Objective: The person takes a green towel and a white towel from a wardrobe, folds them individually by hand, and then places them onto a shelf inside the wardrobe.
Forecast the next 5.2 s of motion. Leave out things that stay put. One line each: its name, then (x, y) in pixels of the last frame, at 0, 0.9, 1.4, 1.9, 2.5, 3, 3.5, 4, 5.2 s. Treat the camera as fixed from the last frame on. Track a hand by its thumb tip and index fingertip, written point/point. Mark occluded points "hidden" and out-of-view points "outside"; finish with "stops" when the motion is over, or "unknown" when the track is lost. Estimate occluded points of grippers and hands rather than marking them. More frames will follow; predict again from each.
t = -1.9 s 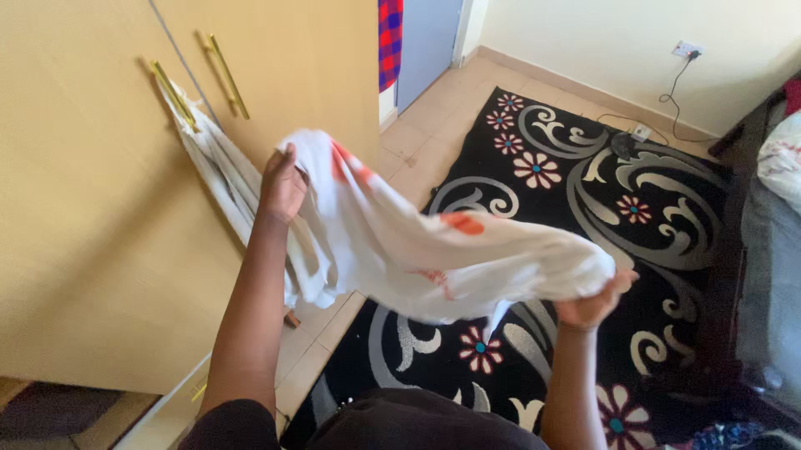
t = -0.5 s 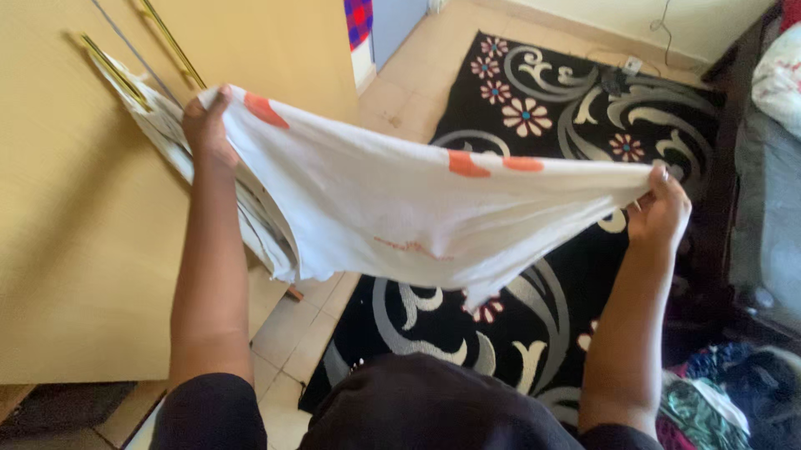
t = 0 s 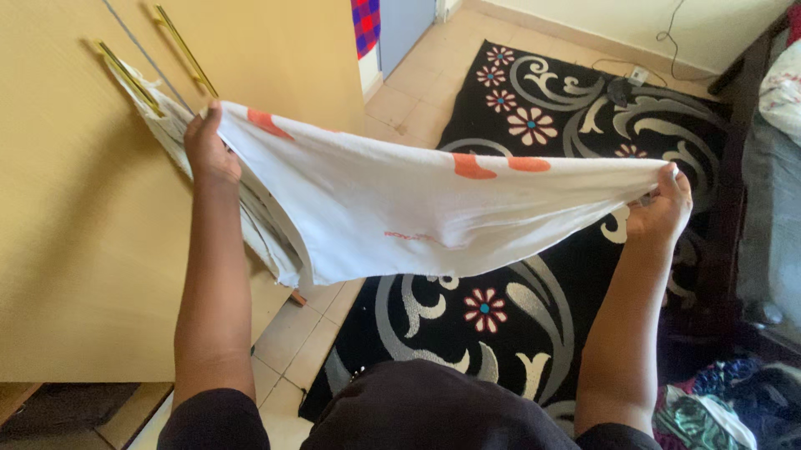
white towel with orange print: (413, 212) (437, 242) (426, 255) (432, 261) (447, 200) (441, 199) (416, 249) (420, 238) (435, 237)
left hand: (212, 100)/(219, 97) (284, 105)/(288, 108) (457, 159)/(447, 156) (434, 184)/(431, 164) (430, 249)/(423, 230) (350, 230)/(348, 222) (322, 197)/(311, 195) (313, 179)/(304, 177) (322, 169)/(309, 167)
right hand: (669, 165)/(664, 161) (646, 165)/(639, 166) (439, 186)/(441, 169) (440, 163)/(440, 166) (470, 73)/(465, 77) (569, 38)/(554, 31) (571, 183)/(558, 186) (562, 197)/(545, 189) (598, 208)/(589, 197)

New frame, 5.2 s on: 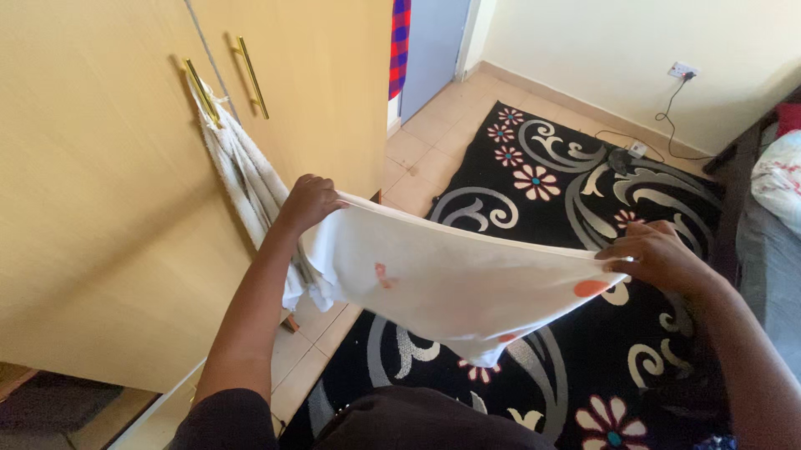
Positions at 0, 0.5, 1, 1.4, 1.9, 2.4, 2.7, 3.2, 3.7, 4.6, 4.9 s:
white towel with orange print: (448, 281) (483, 289) (489, 264) (498, 265) (490, 287) (489, 281) (486, 277) (462, 263) (454, 259) (447, 259) (433, 229)
left hand: (345, 207)/(332, 204) (347, 222)/(338, 217) (372, 214)/(359, 206) (376, 209)/(360, 205) (369, 218)/(358, 208) (363, 207)/(348, 206) (351, 204)/(343, 187) (314, 161)/(318, 156) (465, 174)/(472, 164) (477, 172)/(465, 170) (409, 135)/(400, 131)
right hand: (609, 268)/(601, 256) (666, 219)/(667, 210) (693, 230)/(705, 237) (691, 232)/(700, 243) (686, 237)/(695, 240) (710, 240)/(727, 236) (707, 245)/(709, 242) (668, 229)/(661, 233) (512, 181)/(507, 179) (438, 266)/(438, 261) (478, 273)/(484, 258)

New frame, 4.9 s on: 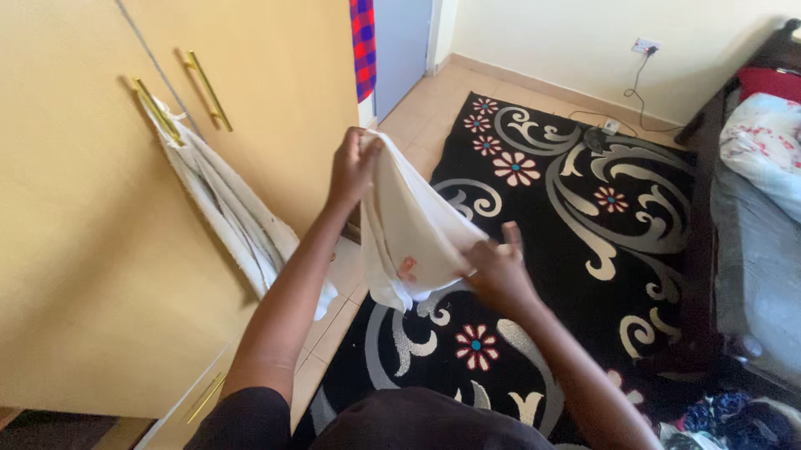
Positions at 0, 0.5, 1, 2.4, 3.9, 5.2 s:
white towel with orange print: (411, 231) (412, 239) (433, 241) (432, 254) (467, 269) (400, 253)
left hand: (379, 139)/(371, 136) (365, 153)/(359, 154) (364, 196)/(368, 187) (375, 220)/(367, 208) (392, 193)/(385, 183) (377, 239)/(401, 219)
right hand: (457, 272)/(463, 256) (508, 215)/(519, 206) (497, 241)/(490, 236) (504, 237)/(508, 233) (446, 265)/(447, 251) (372, 268)/(369, 238)

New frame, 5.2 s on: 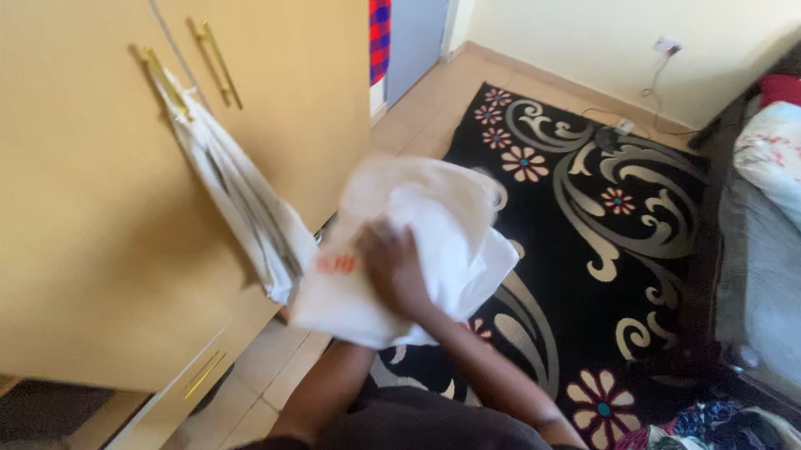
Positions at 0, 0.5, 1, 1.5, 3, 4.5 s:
white towel with orange print: (411, 247) (373, 269) (382, 268) (397, 270) (407, 251) (381, 251)
left hand: (389, 232)/(413, 213) (353, 239)/(381, 214) (347, 243)/(377, 218) (360, 239)/(401, 222) unknown
right hand: (380, 260)/(379, 230) (435, 253)/(450, 233) (454, 270)/(440, 265) (477, 259)/(432, 240) (358, 308)/(361, 258) (455, 258)/(457, 251)

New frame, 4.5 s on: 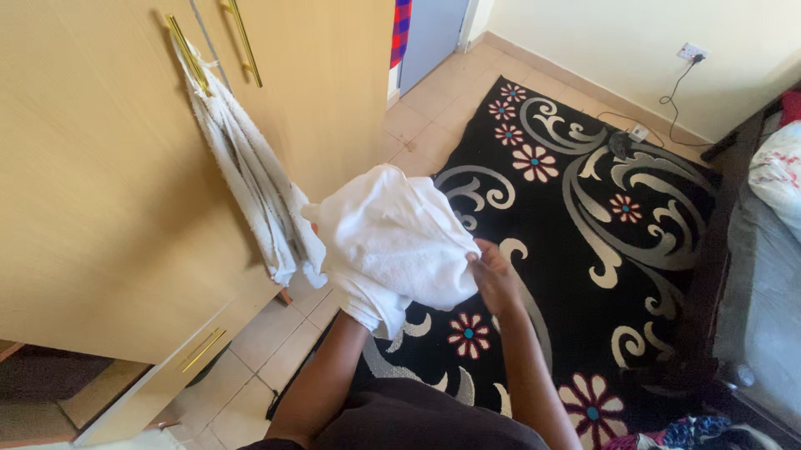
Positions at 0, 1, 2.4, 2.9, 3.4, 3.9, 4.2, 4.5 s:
white towel with orange print: (390, 244) (396, 244) (395, 257) (412, 254) (455, 253) (424, 251) (418, 245) (435, 255)
right hand: (466, 255)/(468, 248) (475, 268)/(488, 258) (424, 211)/(440, 185) (441, 247)/(437, 235) (440, 249)/(431, 236) (469, 234)/(458, 229) (516, 216)/(519, 195) (449, 251)/(456, 230)

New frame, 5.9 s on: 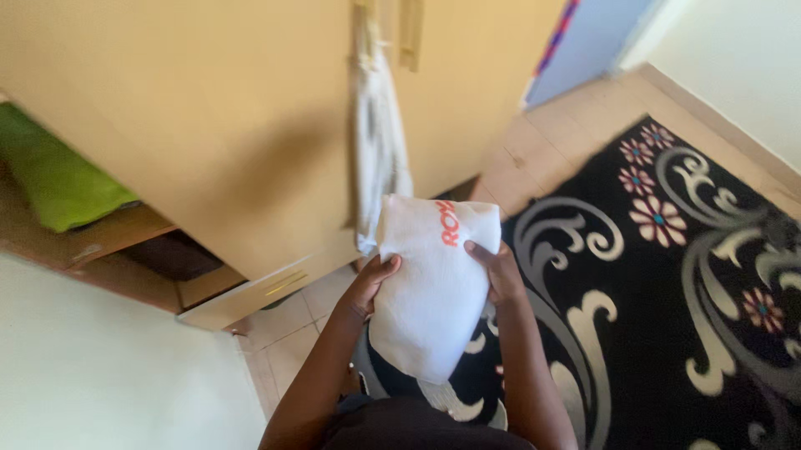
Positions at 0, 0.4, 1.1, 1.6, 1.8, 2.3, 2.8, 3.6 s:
white towel with orange print: (432, 285) (334, 273) (122, 317) (76, 208) (77, 202) (81, 202) (107, 215) (51, 191)
left hand: (398, 262)/(415, 247) (283, 255)/(313, 239) (63, 329)/(86, 308) outside outside/(3, 160) (62, 148)/(60, 149) (79, 167)/(72, 169) (155, 226)/(122, 221)
right hand: (464, 247)/(463, 234) (383, 256)/(374, 224) (153, 299)/(155, 278) (49, 159)/(78, 138) (43, 149)/(79, 126) (55, 146)/(90, 123) (69, 151)/(97, 124) (191, 232)/(184, 224)

